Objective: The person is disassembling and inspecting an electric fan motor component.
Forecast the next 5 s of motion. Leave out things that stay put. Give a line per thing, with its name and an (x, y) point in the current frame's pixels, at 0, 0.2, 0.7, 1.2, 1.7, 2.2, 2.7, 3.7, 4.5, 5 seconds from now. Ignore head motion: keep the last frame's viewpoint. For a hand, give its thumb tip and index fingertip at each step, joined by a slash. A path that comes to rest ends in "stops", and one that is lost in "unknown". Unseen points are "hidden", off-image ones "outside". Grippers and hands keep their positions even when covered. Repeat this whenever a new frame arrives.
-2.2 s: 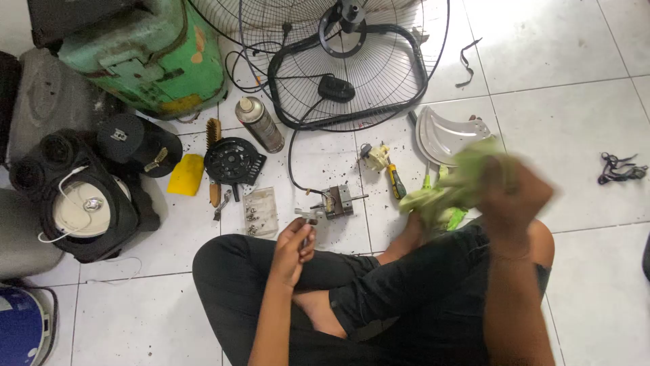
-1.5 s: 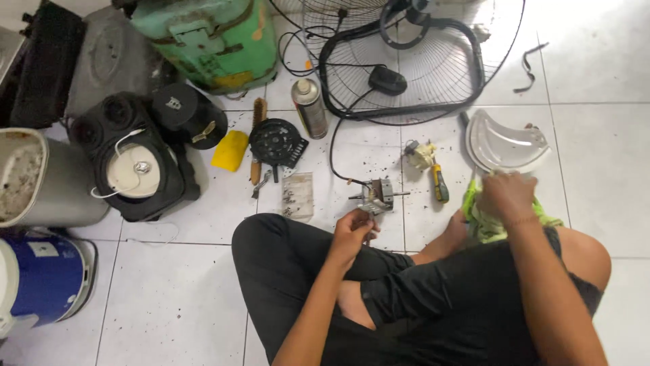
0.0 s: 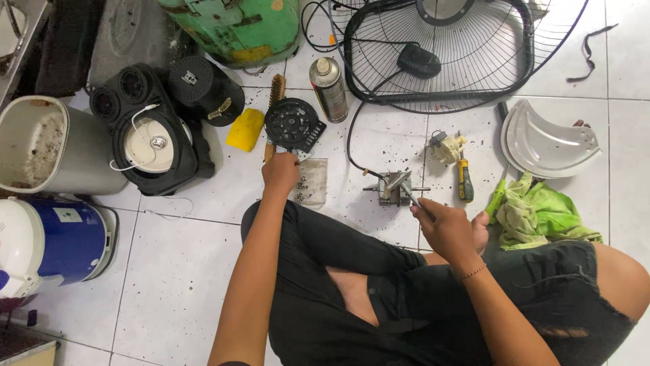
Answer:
metal mounting bracket with rod: (402, 184) (403, 183) (406, 181) (425, 176) (408, 182) (409, 183) (408, 184) (406, 179) (409, 180) (411, 178)
left hand: (295, 166)/(298, 166) (297, 165)/(295, 166) (301, 168)/(294, 167) (303, 163)/(303, 160) (371, 208)/(369, 201) (379, 217)/(375, 210) (379, 213)/(380, 209) (299, 169)/(299, 166) (305, 177)/(293, 173) (303, 175)/(296, 173)
right hand: (416, 212)/(418, 203) (416, 212)/(417, 204) (417, 207)/(418, 201) (423, 202)/(418, 199) (410, 208)/(403, 204) (409, 209)/(404, 207) (408, 212)/(403, 205) (408, 208)/(404, 200) stops

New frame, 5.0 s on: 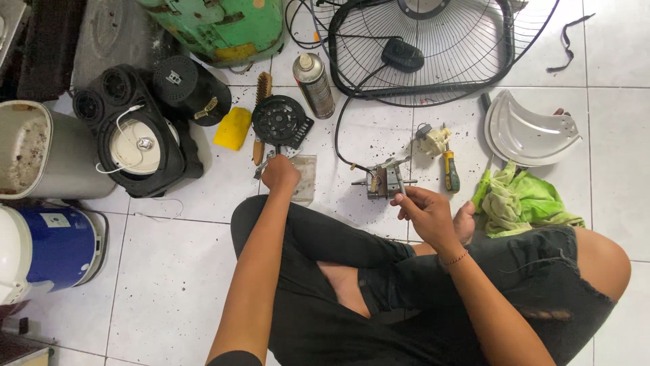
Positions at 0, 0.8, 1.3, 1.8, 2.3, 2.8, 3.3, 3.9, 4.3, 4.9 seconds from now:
metal mounting bracket with rod: (396, 169) (410, 168) (403, 172) (396, 186) (387, 183) (385, 180) (388, 179) (436, 177) (404, 182) (387, 183)
left hand: (291, 171)/(284, 170) (288, 170)/(283, 167) (367, 181)/(365, 182) (373, 163)/(375, 166) (375, 164)/(375, 173) (371, 163)/(372, 168) (384, 164)/(388, 170) (386, 162)/(387, 166) (361, 173)/(362, 178) (383, 165)/(387, 169)
right hand: (397, 196)/(394, 190) (424, 186)/(424, 182) (423, 185)/(422, 183) (404, 194)/(407, 190) (394, 190)/(394, 184) (392, 189)/(392, 182) (392, 185)/(391, 178) (447, 165)/(442, 163) (401, 180)/(402, 177) (397, 184)/(390, 177)

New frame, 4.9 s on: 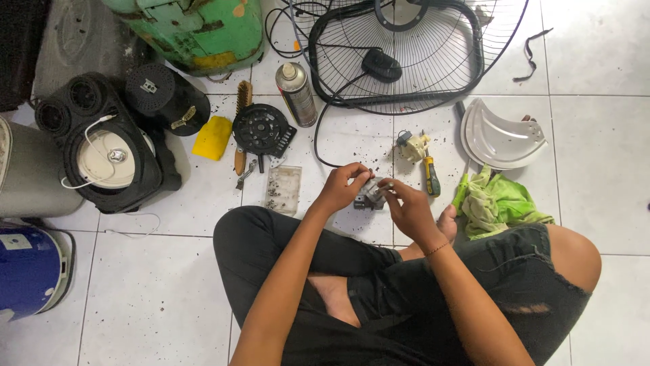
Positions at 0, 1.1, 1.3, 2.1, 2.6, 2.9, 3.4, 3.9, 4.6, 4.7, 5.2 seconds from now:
left hand: (368, 173)/(372, 176) (368, 173)/(372, 176) (375, 172)/(378, 176) (365, 214)/(359, 181) (364, 206)/(360, 183) stops
right hand: (382, 191)/(376, 184) (388, 181)/(384, 172) (383, 180)/(382, 172) (387, 193)/(387, 189) (384, 195)/(383, 189) (383, 197)/(379, 191) (382, 198)/(379, 191) (383, 198)/(379, 191) (389, 197)/(383, 195) stops

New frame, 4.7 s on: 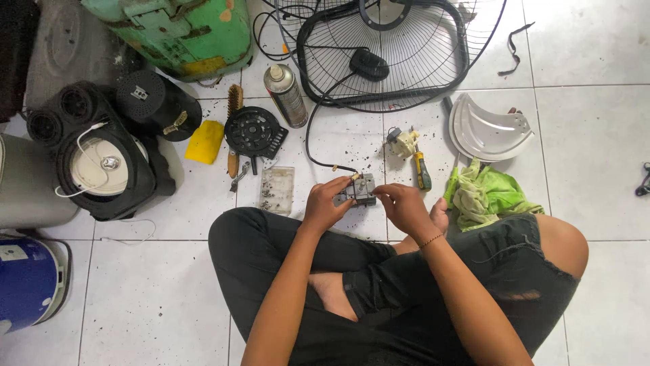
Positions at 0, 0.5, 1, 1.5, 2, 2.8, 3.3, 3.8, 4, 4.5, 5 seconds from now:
right hand: (381, 196)/(375, 194) (378, 196)/(371, 193) (377, 198)/(372, 194) (374, 197)/(374, 193) (375, 198)/(373, 193) (375, 197)/(373, 194) (374, 195)/(374, 192) (374, 194)/(372, 195) (374, 196)/(372, 194) (380, 193)/(373, 189) (378, 182)/(371, 180)

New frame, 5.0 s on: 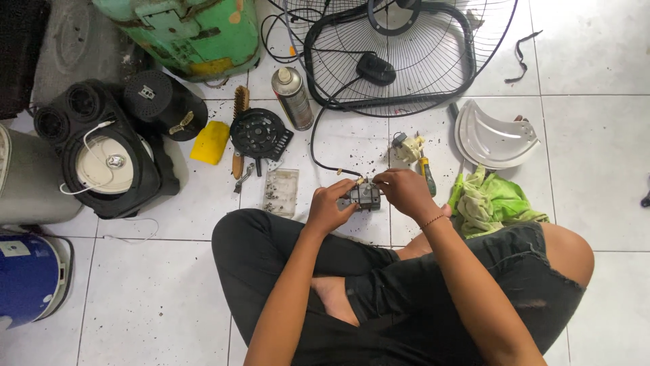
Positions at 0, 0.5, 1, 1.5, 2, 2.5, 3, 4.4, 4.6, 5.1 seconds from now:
yellow and black screwdriver: (427, 174) (427, 174) (427, 174) (427, 174) (427, 174) (427, 174) (424, 165) (456, 144) (423, 145) (421, 156)
left hand: (357, 204)/(357, 182) (360, 206)/(357, 183) (360, 206)/(358, 184) (360, 205)/(357, 183) (359, 205)/(358, 183) (358, 206)/(357, 182) (361, 208)/(358, 182) (371, 202)/(360, 183) (378, 204)/(364, 184) (370, 201)/(364, 184)
right hand: (382, 185)/(375, 184) (380, 185)/(374, 186) (379, 187)/(378, 185) (381, 186)/(379, 184) (381, 187)/(379, 183) (379, 186)/(378, 180) (419, 183)/(433, 182) (462, 132)/(460, 137) (415, 147)/(432, 131) (410, 158)/(426, 141)

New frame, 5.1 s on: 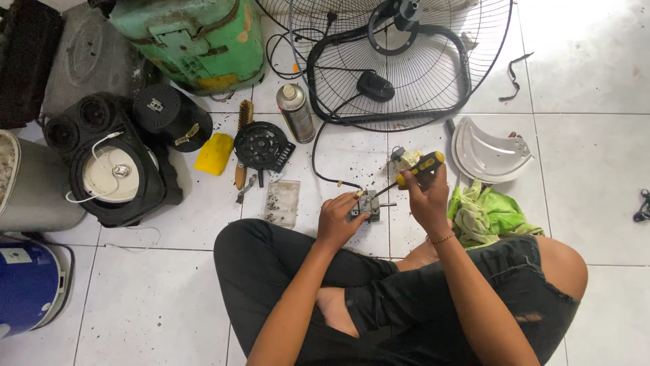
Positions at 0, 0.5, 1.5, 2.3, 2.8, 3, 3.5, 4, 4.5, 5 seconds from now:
yellow and black screwdriver: (416, 171) (410, 171) (389, 176) stops
right hand: (406, 173)/(422, 158) (397, 176)/(415, 155) (381, 179)/(382, 161) (388, 175)/(382, 162) (385, 176)/(383, 163) (384, 175)/(386, 164) (387, 177)/(379, 164) (385, 176)/(380, 163) (383, 182)/(380, 164) (387, 176)/(384, 160)

